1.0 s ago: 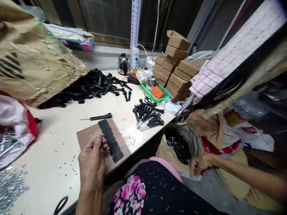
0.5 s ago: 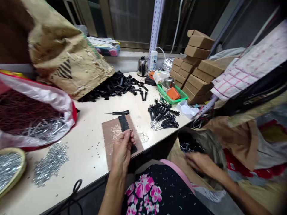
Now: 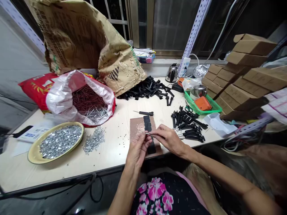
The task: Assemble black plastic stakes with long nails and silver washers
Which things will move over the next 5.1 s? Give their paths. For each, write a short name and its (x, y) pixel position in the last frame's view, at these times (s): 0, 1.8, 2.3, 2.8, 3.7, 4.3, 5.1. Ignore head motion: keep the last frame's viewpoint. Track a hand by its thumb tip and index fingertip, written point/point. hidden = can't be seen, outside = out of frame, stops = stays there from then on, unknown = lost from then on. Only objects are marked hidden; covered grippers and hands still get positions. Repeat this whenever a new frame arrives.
black plastic stake with nail: (145, 113) (145, 113) (145, 113) (145, 113) (144, 113) (142, 111) (131, 117)
black plastic stake with nail: (153, 134) (151, 123) (156, 119) hidden hidden hidden hidden
left hand: (147, 133)/(147, 132) (136, 126)/(137, 124) (140, 135)/(137, 126) (139, 135)/(137, 127) (134, 136)/(134, 128) (103, 129)/(104, 130) (119, 116)/(119, 117)
right hand: (155, 137)/(149, 135) (150, 122)/(149, 123) (153, 125)/(153, 130) unknown

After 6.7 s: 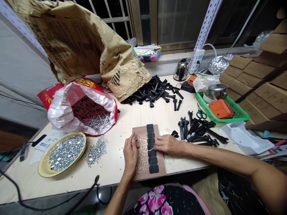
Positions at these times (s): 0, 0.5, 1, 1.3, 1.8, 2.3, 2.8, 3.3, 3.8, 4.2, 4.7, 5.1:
black plastic stake with nail: (165, 142) (167, 137) (166, 142) (171, 149) hidden hidden hidden hidden hidden hidden hidden hidden
bunch of assembled black stakes with nails: (198, 130) (198, 130) (198, 130) (198, 130) (198, 130) (198, 130) (198, 130) (192, 127) (185, 122) (187, 129) (188, 132) (186, 134)
right hand: (156, 140)/(158, 142) (158, 139)/(160, 143) (158, 146)/(160, 148) (169, 144)/(168, 145) (218, 130)/(216, 126) (222, 128)/(222, 130) outside/(269, 167) (195, 116)/(183, 114) (190, 120)/(178, 115) (186, 120)/(180, 120) (214, 120)/(205, 116) outside/(258, 178)

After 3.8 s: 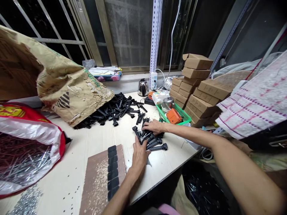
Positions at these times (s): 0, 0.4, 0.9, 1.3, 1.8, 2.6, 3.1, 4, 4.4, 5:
bunch of assembled black stakes with nails: (150, 137) (152, 144) (152, 147) (151, 150) (147, 146) (144, 145) (141, 142) (142, 146) (144, 146) hidden
tan woven sack of finished stakes: (202, 190) (202, 190) (202, 190) (202, 190) (202, 190) (202, 190) (202, 190) (202, 190) (202, 190) (217, 200)
left hand: (147, 151)/(147, 142) (144, 159)/(149, 152) (145, 165)/(146, 160) (144, 166)/(146, 160) (146, 152)/(137, 147) (137, 158)/(135, 149) (135, 156)/(134, 148) (137, 159)/(137, 151) (141, 159)/(141, 156) (204, 192)/(195, 177)
right hand: (154, 134)/(143, 131) (150, 134)/(145, 136) (166, 131)/(159, 129) (226, 198)/(205, 172) (159, 155)/(151, 148) (160, 163)/(150, 153) (205, 168)/(194, 158) (190, 146)/(185, 133) (220, 177)/(215, 166) (233, 207)/(233, 206)

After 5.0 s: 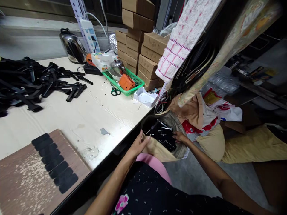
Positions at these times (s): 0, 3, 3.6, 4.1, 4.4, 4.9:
bunch of black plastic stakes: hidden hidden (32, 124) (15, 126) (9, 129) outside
left hand: (150, 135)/(147, 128) outside (35, 126)/(45, 123) (16, 113)/(29, 114) (18, 117)/(26, 114) (0, 123)/(1, 119)
right hand: (171, 135)/(172, 135) (75, 88)/(78, 85) (70, 83)/(74, 83) (57, 95)/(64, 101) (56, 98)/(58, 93) (59, 113)/(59, 106)

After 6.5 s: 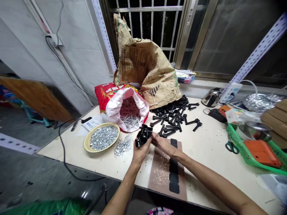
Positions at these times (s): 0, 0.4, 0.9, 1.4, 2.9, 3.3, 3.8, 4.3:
bunch of black plastic stakes: (143, 136) (117, 148) (123, 143) (124, 143) (127, 140) (127, 141) (126, 139) (128, 138)
long silver nail: hidden hidden hidden hidden hidden hidden (133, 113) (125, 125)
left hand: (152, 138)/(148, 133) (128, 145)/(126, 146) (133, 142)/(132, 141) (131, 142)/(126, 139) (133, 141)/(130, 138) (133, 142)/(132, 142) (134, 140)/(132, 142) (134, 140)/(132, 138)

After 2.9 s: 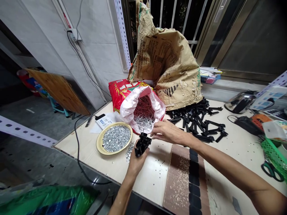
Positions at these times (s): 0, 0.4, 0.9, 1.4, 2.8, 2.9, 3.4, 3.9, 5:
bunch of black plastic stakes: (143, 145) (141, 146) (141, 142) (142, 142) (144, 145) (144, 151) (136, 147) (146, 141) (156, 131)
long silver nail: hidden hidden (150, 115) (142, 130) hidden hidden hidden hidden hidden
left hand: (149, 148)/(145, 143) (149, 149)/(147, 147) (150, 146)/(146, 147) (149, 146)/(146, 142) (149, 150)/(146, 144) (149, 155)/(146, 146) (147, 152)/(143, 149) (153, 146)/(151, 140) (164, 129)/(158, 126)
right hand: (153, 136)/(150, 133) (144, 127)/(144, 129) (151, 115)/(151, 110) (147, 130)/(147, 126) (149, 124)/(147, 123) (145, 129)/(144, 129) (141, 130)/(140, 129) (146, 133)/(147, 127) (189, 130)/(188, 126)

